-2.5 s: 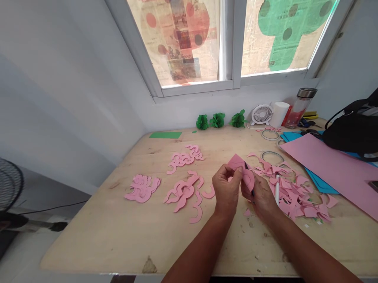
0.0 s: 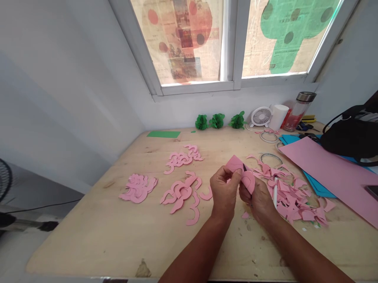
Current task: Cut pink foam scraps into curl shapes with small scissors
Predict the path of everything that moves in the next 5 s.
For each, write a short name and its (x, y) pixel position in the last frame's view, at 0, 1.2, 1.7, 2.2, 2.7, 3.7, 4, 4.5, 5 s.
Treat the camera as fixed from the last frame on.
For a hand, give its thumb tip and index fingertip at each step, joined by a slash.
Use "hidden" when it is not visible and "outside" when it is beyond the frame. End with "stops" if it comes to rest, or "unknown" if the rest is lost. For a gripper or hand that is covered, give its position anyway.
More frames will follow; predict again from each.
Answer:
pink foam piece: (241, 171) (239, 171) (236, 174) (235, 175) (235, 176) (233, 176) (232, 175) (232, 177) (234, 178)
small black scissors: (245, 169) (243, 171) (240, 172) (240, 173) stops
left hand: (241, 171)/(238, 179) (239, 169)/(235, 177) (237, 168)/(234, 175) stops
right hand: (245, 176)/(249, 193) (241, 177)/(245, 190) (243, 175)/(243, 191) (243, 174)/(247, 191) (243, 174)/(246, 192) (241, 176)/(242, 191) (240, 175)/(236, 189) (241, 175)/(240, 189) (241, 175)/(242, 190)

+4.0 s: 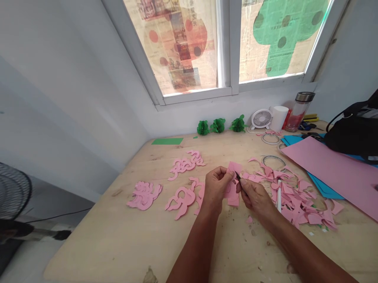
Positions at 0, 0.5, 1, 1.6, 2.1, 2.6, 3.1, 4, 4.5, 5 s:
pink foam piece: (232, 179) (233, 180) (234, 182) (234, 183) (236, 184) (238, 186) (241, 187) (243, 188) (242, 188) (237, 188)
left hand: (237, 172)/(234, 178) (239, 173)/(234, 178) (236, 172)/(233, 176) (236, 173)/(233, 178) (235, 172)/(233, 179) (237, 173)/(233, 182) (241, 175)/(239, 184) (241, 175)/(239, 184) (241, 175)/(240, 182) (238, 173)/(236, 179)

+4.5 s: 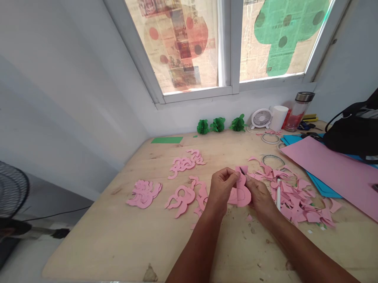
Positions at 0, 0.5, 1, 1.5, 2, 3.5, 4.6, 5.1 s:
pink foam piece: (242, 186) (237, 186) (234, 188) (231, 191) (231, 193) (232, 168) stops
small black scissors: (243, 173) (241, 175) (240, 177) (239, 179) (239, 180) (259, 170) (245, 178) (245, 178)
left hand: (241, 173)/(240, 181) (239, 172)/(237, 177) (237, 172)/(235, 176) (238, 174)/(234, 179) (239, 176)/(236, 182) (236, 170)/(236, 173) (238, 170)/(239, 173) (237, 169)/(240, 174)
right hand: (244, 177)/(240, 190) (242, 177)/(244, 192) (241, 177)/(240, 192) (241, 178)/(238, 192) (241, 178)/(244, 195) (255, 170)/(251, 176) (246, 175)/(244, 188) (246, 175)/(244, 189)

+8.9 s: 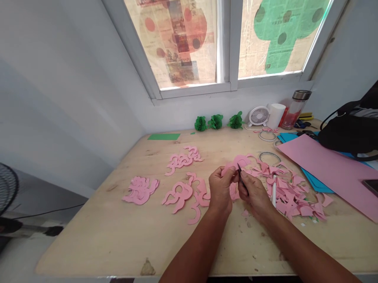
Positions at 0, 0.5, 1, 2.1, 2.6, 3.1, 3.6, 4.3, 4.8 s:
pink foam piece: (236, 164) (236, 163) (235, 163) (237, 162) (237, 162) (237, 162) (233, 166) (232, 171) (232, 171)

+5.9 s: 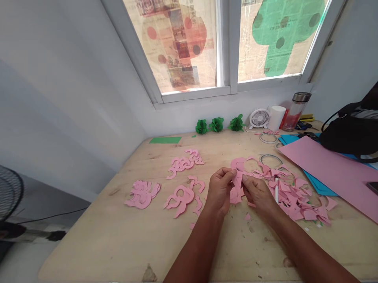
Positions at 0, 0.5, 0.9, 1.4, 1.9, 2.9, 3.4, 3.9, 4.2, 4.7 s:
small black scissors: (242, 180) (244, 181) hidden hidden hidden hidden (240, 172) (241, 174) (241, 177) (241, 178)

